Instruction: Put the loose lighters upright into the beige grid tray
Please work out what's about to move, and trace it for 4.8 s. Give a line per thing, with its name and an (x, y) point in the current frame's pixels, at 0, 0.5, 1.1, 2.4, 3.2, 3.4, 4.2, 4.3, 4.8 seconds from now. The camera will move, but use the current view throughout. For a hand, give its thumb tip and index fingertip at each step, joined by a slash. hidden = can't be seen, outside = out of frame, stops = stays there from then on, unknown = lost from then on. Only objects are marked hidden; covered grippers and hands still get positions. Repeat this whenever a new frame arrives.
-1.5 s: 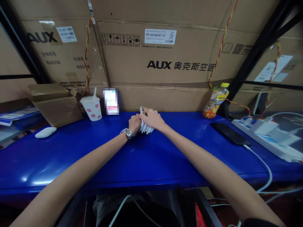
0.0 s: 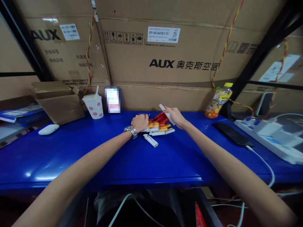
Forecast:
beige grid tray: (167, 114) (173, 113) (178, 112) (157, 145) (152, 138) (152, 134) (153, 130) stops
bunch of colorful lighters: (156, 125) (156, 125) (155, 125) (147, 119) stops
white lighter: hidden hidden hidden hidden (153, 120) (158, 111) (163, 117) stops
left hand: (148, 115)/(148, 122) (148, 115)/(147, 121) (154, 137)/(158, 124) (152, 160)/(151, 133) (145, 147)/(144, 128) (147, 142)/(145, 125) (148, 136)/(145, 122) stops
right hand: (165, 110)/(162, 111) (169, 109)/(167, 112) (176, 107)/(171, 107) (157, 132)/(152, 132) (153, 122)/(153, 120) (155, 113)/(157, 109) (162, 105)/(162, 118) (163, 105)/(162, 118) (165, 109)/(163, 117)

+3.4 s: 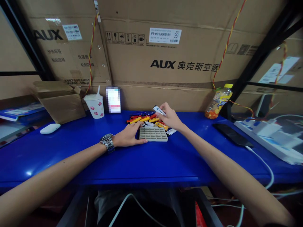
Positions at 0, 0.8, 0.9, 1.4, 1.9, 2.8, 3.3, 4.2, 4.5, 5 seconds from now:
white lighter: (160, 111) (164, 117) (165, 117) (165, 116) (164, 116) (145, 120) stops
left hand: (148, 141)/(146, 125) (149, 135)/(146, 122) (149, 135)/(146, 122) (148, 135)/(146, 121) (148, 135)/(144, 120) (149, 135)/(141, 128) (147, 135)/(142, 133) stops
right hand: (156, 113)/(158, 109) (164, 105)/(163, 117) (164, 105)/(163, 118) (166, 109)/(164, 117) (166, 109)/(163, 117) (146, 116)/(146, 119) (150, 122)/(150, 120) (159, 104)/(160, 112) (159, 106)/(164, 114) (157, 109)/(162, 114)

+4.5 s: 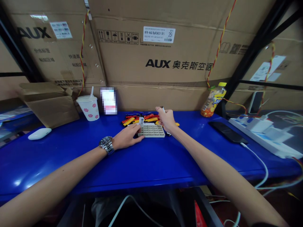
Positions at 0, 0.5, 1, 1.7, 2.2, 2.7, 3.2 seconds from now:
white lighter: (162, 112) (162, 112) (164, 111) (149, 116) (142, 122) stops
right hand: (156, 107)/(161, 114) (153, 109)/(159, 114) (157, 110)/(161, 114) (146, 111)/(146, 116) (142, 120)/(144, 120) (147, 117)/(146, 119) (147, 124)/(148, 123)

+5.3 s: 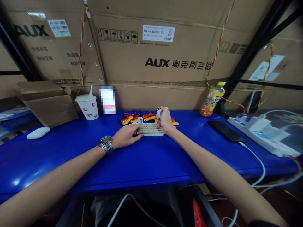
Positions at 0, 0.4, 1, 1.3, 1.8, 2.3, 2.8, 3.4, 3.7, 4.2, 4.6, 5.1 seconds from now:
white lighter: hidden (156, 115) (141, 122) (142, 124) (141, 124) (141, 124) (140, 124) (140, 124) (140, 124) hidden hidden hidden
white lighter: hidden (133, 125) (132, 125) (132, 124) (129, 119) (125, 120) (126, 120) (125, 121) (127, 118) (138, 125) stops
white lighter: (172, 128) (172, 128) (172, 128) (172, 128) (172, 128) (172, 128) (172, 128) (172, 128) (172, 129) (170, 130) (168, 127) (163, 113)
left hand: (143, 135)/(139, 134) (131, 123)/(129, 123) (131, 126)/(126, 125) (132, 124)/(127, 123) (129, 117)/(127, 114) (128, 110)/(128, 118) (134, 121)/(127, 126) (132, 121)/(126, 126) (133, 117)/(130, 122) (138, 121)/(138, 120) (139, 124)/(139, 122) (141, 129)/(137, 130)

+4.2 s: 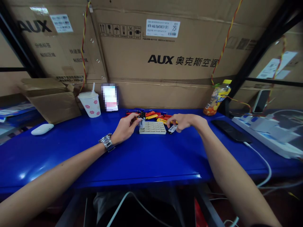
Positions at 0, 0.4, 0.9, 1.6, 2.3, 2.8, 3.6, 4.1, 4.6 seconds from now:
white lighter: (173, 129) (170, 125) (166, 111) (161, 109) (163, 111) (163, 111) (143, 126) stops
left hand: (140, 119)/(140, 118) (141, 122)/(141, 119) (143, 127)/(139, 128) (143, 132)/(138, 132) (144, 133)/(139, 134) (144, 133)/(139, 135) (129, 121)/(125, 120) (129, 118)/(126, 117) (128, 109)/(126, 108)
right hand: (180, 129)/(169, 129) (175, 127)/(170, 125) (159, 109)/(161, 112) (157, 108)/(156, 109) (165, 101)/(162, 111) (164, 102)/(159, 114) (145, 122)/(147, 122) (146, 122)/(147, 119) (146, 122)/(146, 117)

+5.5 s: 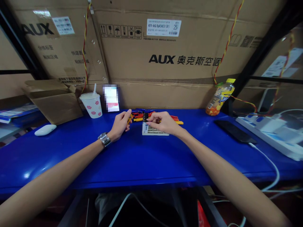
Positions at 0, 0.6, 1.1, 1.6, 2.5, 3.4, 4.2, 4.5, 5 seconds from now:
yellow lighter: (130, 119) (129, 119) (128, 118) (128, 118) (133, 119) (151, 120) stops
yellow lighter: hidden hidden hidden (138, 120) hidden (136, 121) (135, 115) (130, 117) (130, 121)
left hand: (131, 109)/(131, 118) (134, 112)/(130, 120) (135, 119)/(129, 122) (135, 119)/(128, 123) (138, 121)/(133, 121) (135, 125)/(136, 122) (131, 112)/(129, 109) (130, 109)/(131, 111) (135, 111)/(131, 121)
right hand: (146, 124)/(149, 124) (152, 116)/(151, 119) (153, 116)/(152, 118) (167, 111)/(166, 114) (142, 118)/(143, 117) (151, 116)/(150, 115) (152, 117)/(151, 111) (155, 117)/(153, 112) (155, 118)/(152, 114)

